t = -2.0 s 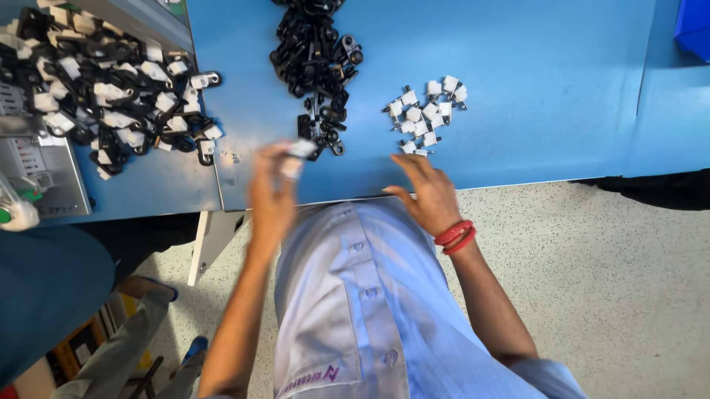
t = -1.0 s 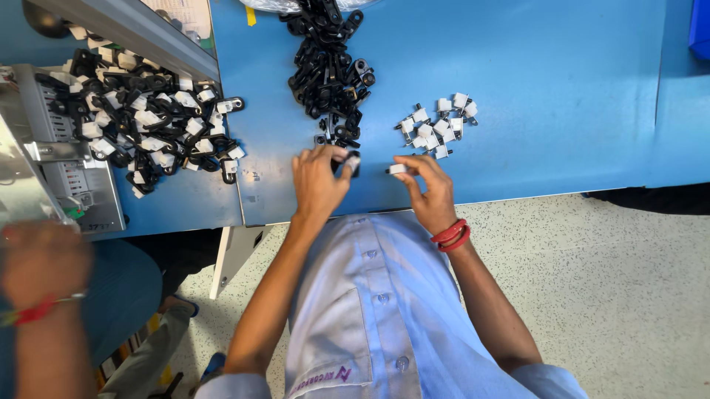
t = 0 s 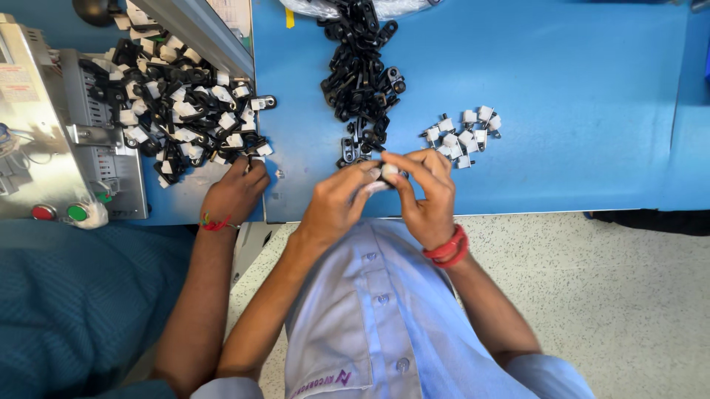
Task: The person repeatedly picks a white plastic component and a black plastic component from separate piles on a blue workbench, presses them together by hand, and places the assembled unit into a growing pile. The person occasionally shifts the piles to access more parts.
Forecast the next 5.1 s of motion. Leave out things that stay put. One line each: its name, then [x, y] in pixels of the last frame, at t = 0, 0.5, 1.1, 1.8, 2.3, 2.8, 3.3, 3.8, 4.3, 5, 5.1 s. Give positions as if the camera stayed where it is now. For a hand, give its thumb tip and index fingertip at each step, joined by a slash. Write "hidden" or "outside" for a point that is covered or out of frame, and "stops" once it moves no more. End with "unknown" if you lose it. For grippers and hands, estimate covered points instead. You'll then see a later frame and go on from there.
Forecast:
black oblong plastic piece: [380, 173] [395, 183] [396, 182] [395, 176] [373, 185] [384, 179] [391, 165] [380, 167] hidden hidden hidden
white plastic block with pin: [390, 172] [407, 183] [409, 190] [421, 177] [385, 201] [395, 195] [402, 179] [390, 166] [304, 134] [162, 81] [162, 81]
white plastic block with pin: hidden hidden hidden hidden hidden hidden hidden hidden [456, 134] [397, 166] [394, 166]
left hand: [374, 185]/[371, 175] [384, 181]/[392, 184] [387, 185]/[388, 181] [371, 177]/[383, 176] [366, 166]/[369, 178] [363, 180]/[373, 168] [373, 179]/[382, 165] [372, 179]/[372, 155] [162, 101]/[118, 77] [375, 175]/[373, 158] [377, 185]/[375, 163]
right hand: [392, 177]/[387, 157] [398, 193]/[418, 175] [391, 199]/[418, 184] [393, 183]/[420, 169] [372, 214]/[384, 187] [376, 207]/[393, 182] [378, 197]/[402, 167] [385, 180]/[390, 150] [447, 145]/[454, 127] [402, 167]/[399, 154] [397, 172]/[394, 157]

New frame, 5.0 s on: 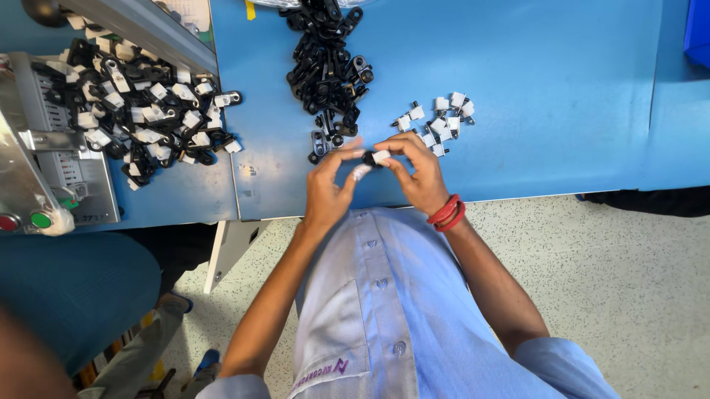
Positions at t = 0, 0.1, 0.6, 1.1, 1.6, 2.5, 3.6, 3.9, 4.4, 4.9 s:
black oblong plastic piece: [369, 158] [365, 161] [364, 210] [365, 206] [367, 175] [398, 172] [385, 198] [394, 189] [401, 176] [359, 199]
white plastic block with pin: [382, 156] [378, 157] [380, 198] [375, 201] [378, 174] [413, 175] [392, 218] [402, 209] [405, 196] [371, 198]
left hand: [361, 168]/[357, 151] [363, 177]/[360, 156] [359, 174]/[376, 192] [357, 185]/[364, 194] [368, 190]/[354, 177] [380, 182]/[388, 177] [365, 181]/[374, 184] [372, 192]/[382, 181] [375, 186]/[380, 168] [356, 209]/[360, 185]
right hand: [387, 158]/[382, 144] [382, 162]/[377, 147] [390, 196]/[376, 189] [387, 195]/[371, 194] [381, 183]/[374, 155] [398, 180]/[421, 165] [379, 230]/[391, 203] [386, 223]/[403, 193] [385, 213]/[411, 178] [370, 210]/[364, 171]

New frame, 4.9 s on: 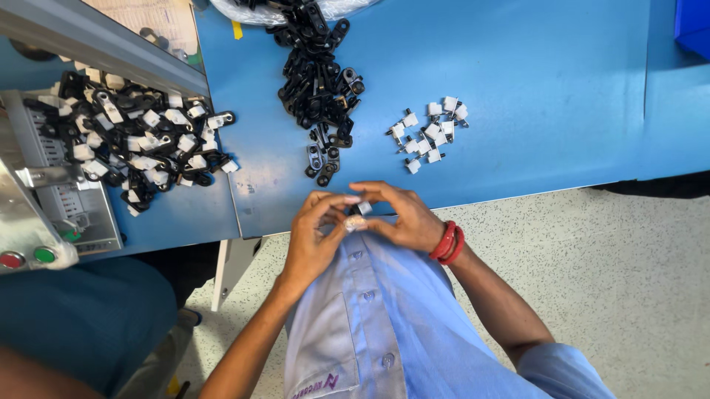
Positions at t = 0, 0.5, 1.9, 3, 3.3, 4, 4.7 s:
black oblong plastic piece: hidden hidden [371, 203] [389, 176] [391, 177] [388, 190] [397, 171]
white plastic block with pin: hidden hidden [393, 196] [396, 184] [407, 185] [395, 204] [401, 193]
left hand: [349, 219]/[352, 195] [123, 129]/[95, 110] [365, 184]/[377, 192] [365, 191]/[372, 185] [380, 185]/[387, 175] [377, 178]/[381, 176] [382, 189]/[386, 160]
right hand: [364, 220]/[355, 182] [410, 124]/[416, 115] [396, 194]/[391, 184] [385, 202]/[410, 179] [392, 191]/[415, 170] [383, 223]/[395, 191] [379, 216]/[407, 177]

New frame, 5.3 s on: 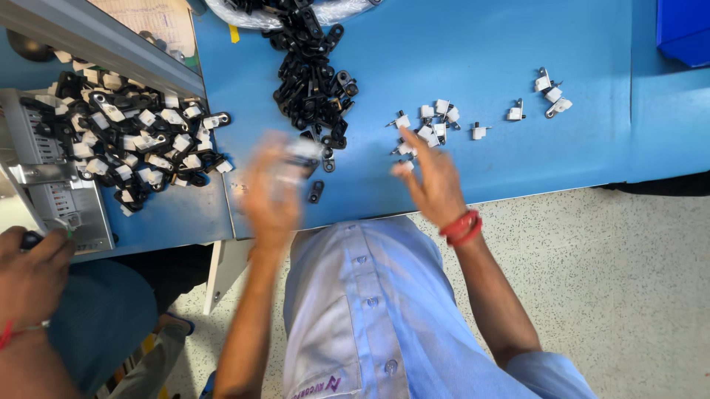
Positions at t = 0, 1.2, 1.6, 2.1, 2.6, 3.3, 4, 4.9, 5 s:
black oblong plastic piece: [316, 192] [358, 180] [370, 215] [377, 186] [384, 187] [374, 187] [358, 185] [366, 181] [367, 179]
white plastic block with pin: hidden [371, 179] [387, 212] [382, 182] [390, 193] [397, 191] [379, 200] stops
left hand: [278, 168]/[274, 150] [357, 197]/[354, 162] [356, 195]/[376, 209] [363, 197]/[365, 181] [371, 195]/[372, 192] [354, 187]/[360, 183] [354, 185]/[361, 182] [357, 196]/[365, 180] [358, 195]/[366, 180]
right hand: [395, 171]/[406, 131] [370, 186]/[371, 170] [393, 213]/[386, 209] [383, 190]/[384, 167] [379, 209]/[400, 186] [379, 194]/[402, 182] [365, 217]/[384, 189] stops

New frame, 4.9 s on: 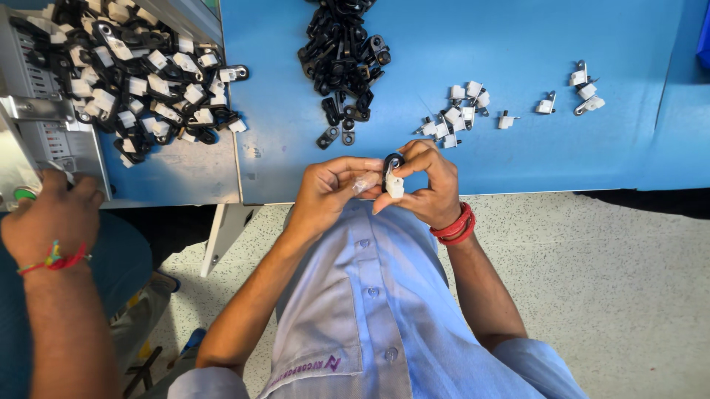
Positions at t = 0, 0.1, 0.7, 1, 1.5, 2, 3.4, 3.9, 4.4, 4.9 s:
black oblong plastic piece: [393, 164] [392, 162] [381, 160] [246, 106] [211, 130] hidden hidden hidden hidden hidden
white plastic block with pin: [395, 186] [395, 184] [393, 161] [251, 96] [212, 122] hidden hidden hidden hidden hidden
black oblong plastic piece: [327, 137] [327, 137] [327, 137] [327, 137] [327, 137] [350, 143] [345, 187] [345, 197] [357, 175] [376, 183]
white plastic block with pin: hidden hidden hidden hidden hidden hidden [352, 170] [354, 183] [366, 180] [382, 181]
white plastic block with pin: [506, 122] [506, 122] [506, 122] [506, 122] [486, 131] hidden hidden hidden hidden hidden
small bunch of white blocks with metal tabs: [587, 90] [587, 90] [587, 90] [587, 90] [534, 92] [482, 94] hidden hidden hidden hidden
left hand: [368, 179]/[378, 162] [369, 178]/[378, 163] [369, 169]/[371, 145] [234, 122]/[219, 101] [221, 118]/[205, 104] [339, 153]/[332, 128] [331, 172]/[342, 166] [339, 182]/[335, 172] [352, 189]/[346, 166] [361, 179]/[368, 176]
right hand: [375, 209]/[400, 171] [374, 205]/[400, 170] [387, 168]/[387, 145] [467, 135]/[501, 95] [503, 108]/[498, 98] [499, 126]/[495, 102] [356, 173]/[352, 158] [368, 182]/[354, 168] [366, 192]/[371, 162] [374, 192]/[390, 174]

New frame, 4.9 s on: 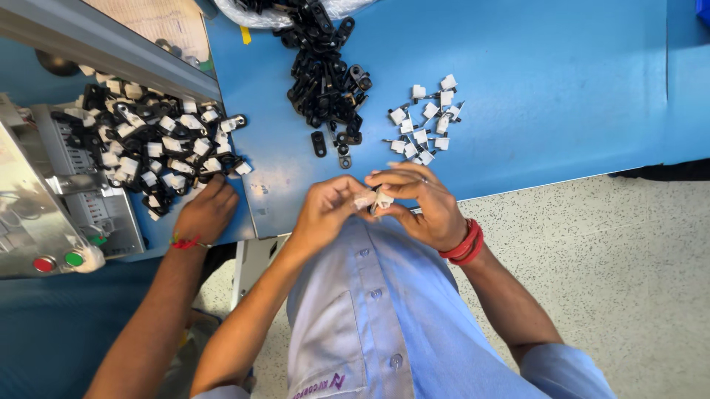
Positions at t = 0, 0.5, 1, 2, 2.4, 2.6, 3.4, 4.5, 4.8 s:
black oblong plastic piece: [375, 202] [370, 183] [356, 191] [369, 188] [353, 201] [346, 199] [114, 133] hidden hidden
white plastic block with pin: [384, 198] [383, 196] [373, 209] [377, 209] [360, 216] [356, 214] [122, 126] hidden hidden
black oblong plastic piece: [344, 156] [344, 156] [344, 156] [344, 156] [344, 156] [344, 156] [344, 156] [370, 189] [363, 206]
white plastic block with pin: hidden hidden hidden hidden [395, 159] [395, 159] [418, 160] [380, 180] [383, 209]
left hand: [366, 199]/[373, 195] [360, 190]/[364, 182] [356, 194]/[356, 188] [358, 202]/[362, 179] [346, 188]/[343, 183] [338, 174]/[335, 185] [135, 149]/[119, 130] [357, 193]/[358, 181] [359, 204]/[370, 203]
right hand: [378, 210]/[391, 191] [384, 193]/[394, 186] [363, 227]/[373, 196] [362, 229]/[380, 192] [353, 229]/[365, 200] [348, 229]/[362, 201] [412, 173]/[416, 158] [380, 188]/[378, 170] [392, 203]/[377, 194]

